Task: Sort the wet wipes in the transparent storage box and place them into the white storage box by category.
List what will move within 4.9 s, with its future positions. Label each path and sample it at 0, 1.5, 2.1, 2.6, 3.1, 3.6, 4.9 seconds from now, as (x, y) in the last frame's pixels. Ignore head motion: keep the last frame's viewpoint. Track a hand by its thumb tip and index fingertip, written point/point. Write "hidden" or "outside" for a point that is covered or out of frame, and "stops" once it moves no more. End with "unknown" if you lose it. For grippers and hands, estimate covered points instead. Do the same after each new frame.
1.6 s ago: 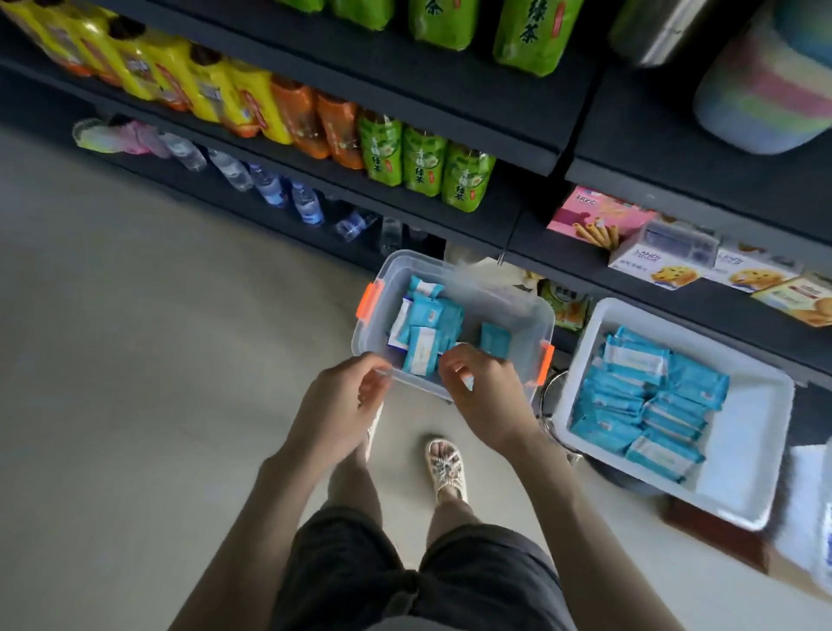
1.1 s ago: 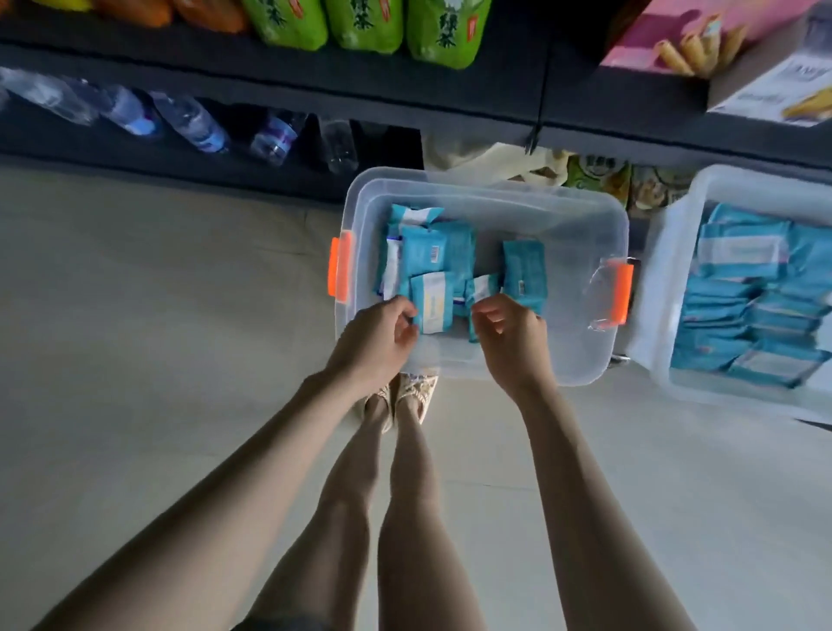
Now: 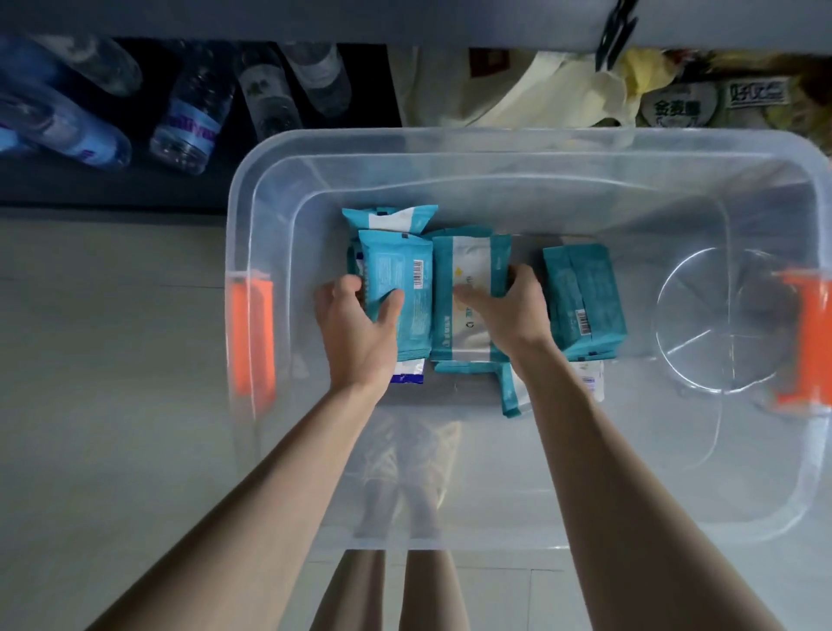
teal wet wipe packs, barcode side up: (397, 293) hidden outside outside outside stops
teal wet wipe packs with white label: (469, 297) hidden outside outside outside stops

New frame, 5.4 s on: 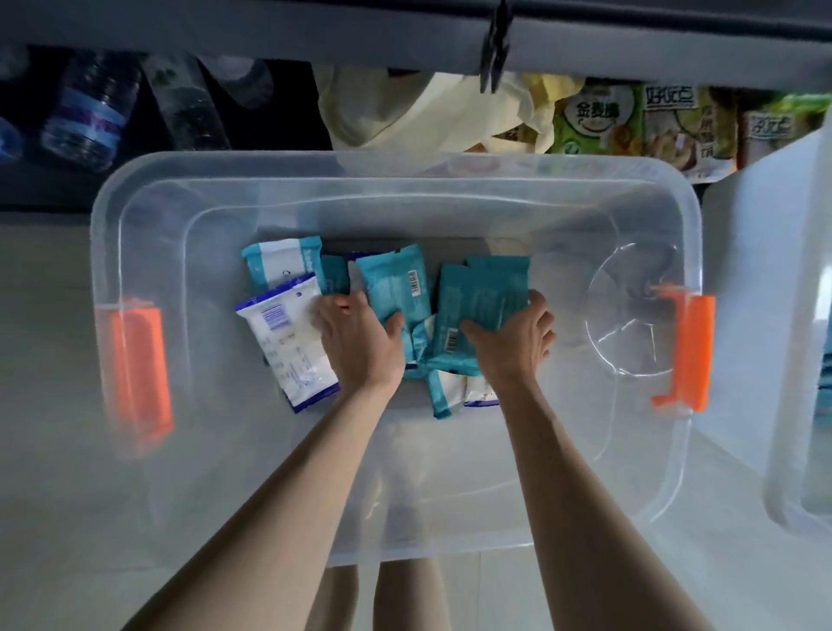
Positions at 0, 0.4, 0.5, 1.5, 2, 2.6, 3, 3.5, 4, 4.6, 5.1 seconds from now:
teal wet wipe pack with white label: (395, 289) (382, 301) (383, 315) (420, 422) hidden hidden hidden hidden outside outside outside
teal wet wipe pack with barcode: (478, 312) (495, 317) (506, 328) (581, 436) hidden hidden hidden hidden outside outside outside
left hand: (396, 307)/(362, 294) (388, 320)/(364, 318) (391, 332)/(371, 321) (421, 404)/(415, 361) unknown
right hand: (463, 323)/(520, 297) (487, 320)/(517, 305) (501, 332)/(517, 315) (590, 395)/(554, 376) unknown

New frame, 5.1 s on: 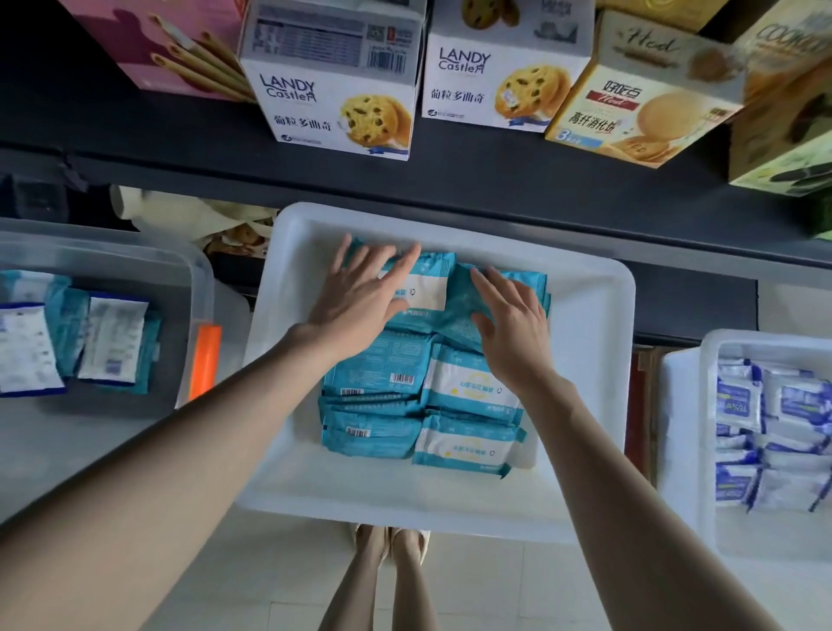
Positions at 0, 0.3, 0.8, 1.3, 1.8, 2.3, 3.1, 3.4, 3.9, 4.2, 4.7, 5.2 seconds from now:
teal wet wipe packs, plain back: hidden hidden hidden hidden hidden hidden hidden (35, 317) (34, 339) (33, 341) (43, 332) outside
teal wet wipe packs with white stripe: (34, 289) (34, 289) (34, 289) (34, 289) (34, 289) (34, 289) (55, 321) (63, 327) (60, 341) (93, 350) (104, 345) outside
white and navy wipe pack: (26, 350) (26, 350) (26, 350) (26, 350) (26, 350) (74, 366) (114, 372) (153, 376) (166, 378) stops
white and navy wipe pack: (113, 340) (113, 340) (113, 340) (113, 340) (113, 340) (141, 334) (206, 326) stops
left hand: (403, 297)/(407, 240) (400, 306)/(392, 257) (0, 351)/(7, 364) outside (20, 352)/outside (61, 348)/(23, 337) (61, 334)/(48, 329) (65, 330)/(57, 328) (74, 361)/(71, 338) (48, 341)/(48, 343) (60, 331)/(44, 336) outside
right hand: (477, 307)/(477, 262) (471, 315)/(469, 277) (163, 318)/(172, 325) outside (79, 356)/(113, 339) (111, 351)/(151, 347) (99, 362)/(159, 329) (176, 360)/(197, 345) (81, 331)/(167, 329) (94, 339)/(177, 338) (108, 338)/(148, 336) (35, 349)/(54, 334)

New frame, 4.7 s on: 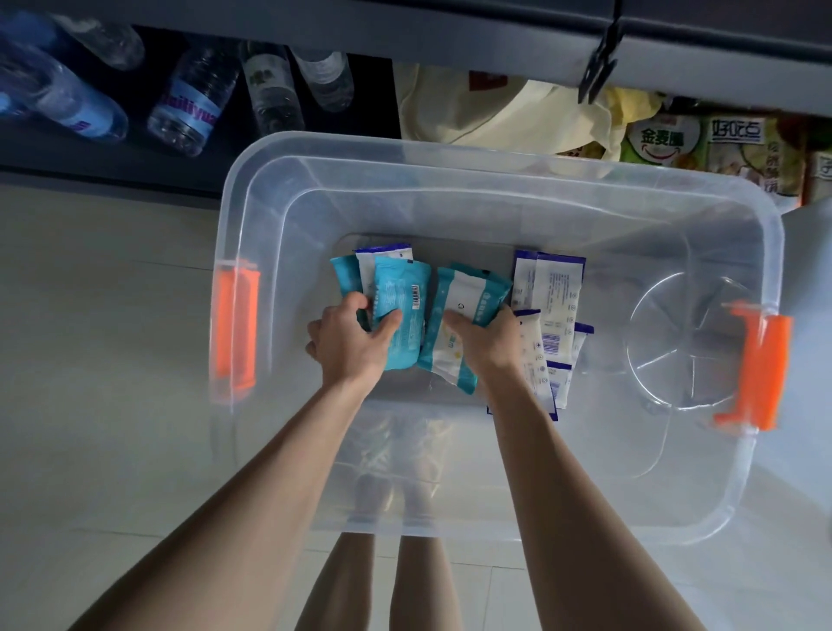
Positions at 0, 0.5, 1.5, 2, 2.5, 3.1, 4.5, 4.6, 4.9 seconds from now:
teal wet wipe packs, plain back: (399, 310) (371, 324) outside outside outside stops
teal wet wipe packs with white stripe: (462, 325) (493, 353) outside outside outside stops
white and navy wipe pack: (532, 364) (532, 364) (532, 364) (532, 364) (532, 364) (532, 364) (480, 327) (472, 330) (448, 321)
white and navy wipe pack: (377, 259) (377, 259) (377, 259) (377, 259) (377, 259) (377, 259) (434, 289) (438, 289) (415, 287)
left hand: (398, 306)/(377, 312) (374, 328)/(339, 324) outside outside outside outside (441, 315)/(439, 313) (460, 299)/(451, 303) (445, 302)/(428, 305)
right hand: (439, 313)/(469, 309) (473, 342)/(490, 322) outside outside outside outside (486, 321)/(486, 317) (474, 322)/(475, 327) (521, 305)/(567, 305)

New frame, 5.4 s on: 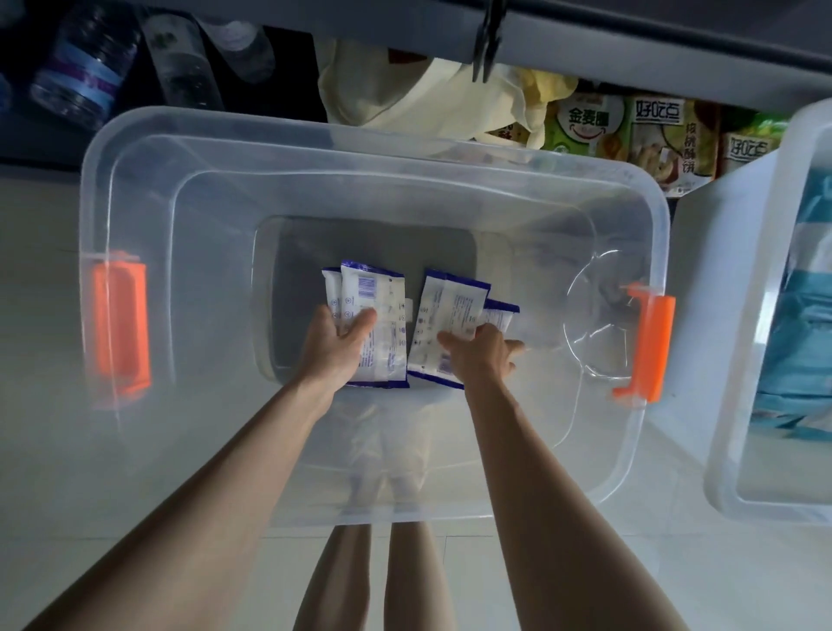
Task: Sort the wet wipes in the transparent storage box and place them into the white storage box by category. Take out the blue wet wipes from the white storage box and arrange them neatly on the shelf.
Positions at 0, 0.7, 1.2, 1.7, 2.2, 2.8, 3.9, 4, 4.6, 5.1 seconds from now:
white and navy wipe pack: (374, 325) outside hidden hidden hidden outside outside stops
white and navy wipe pack: (447, 327) outside hidden hidden hidden outside outside stops
right hand: (442, 331)/(467, 334) outside unknown

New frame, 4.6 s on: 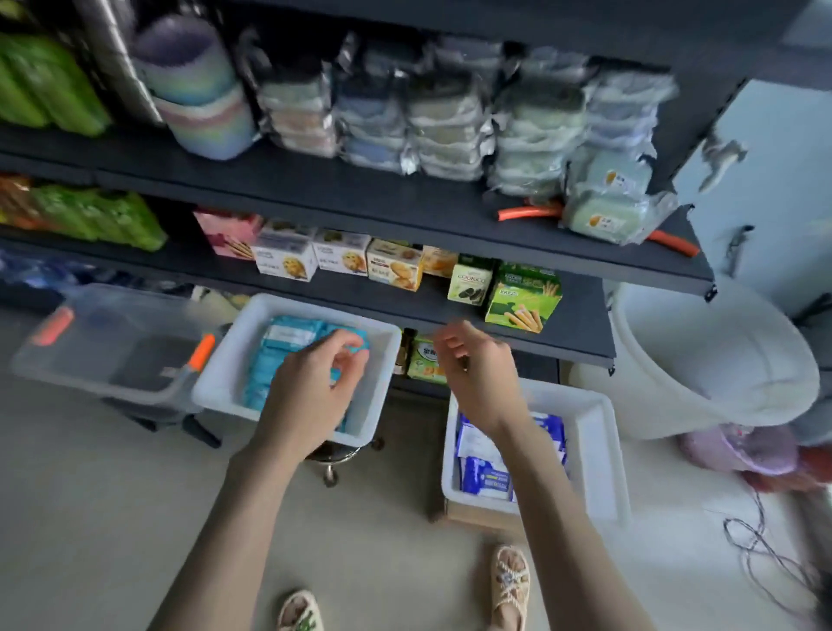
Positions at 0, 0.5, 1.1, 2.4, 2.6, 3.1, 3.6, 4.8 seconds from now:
teal wet wipe pack with white label: (290, 336) (290, 336) (290, 336) (296, 327) (286, 331) (184, 265) outside outside
teal wet wipe pack with barcode: (337, 346) (337, 346) (337, 346) (327, 347) (326, 353) (250, 273) outside outside
left hand: (362, 351)/(360, 346) (182, 360)/(189, 356) (247, 319)/(249, 318) (284, 328)/(279, 326) (281, 334)/(277, 328) (186, 268)/(181, 258) outside outside
right hand: (442, 342)/(436, 341) (253, 362)/(249, 361) (292, 325)/(290, 326) (318, 340)/(335, 329) (325, 344)/(339, 336) (245, 271)/(251, 260) outside outside

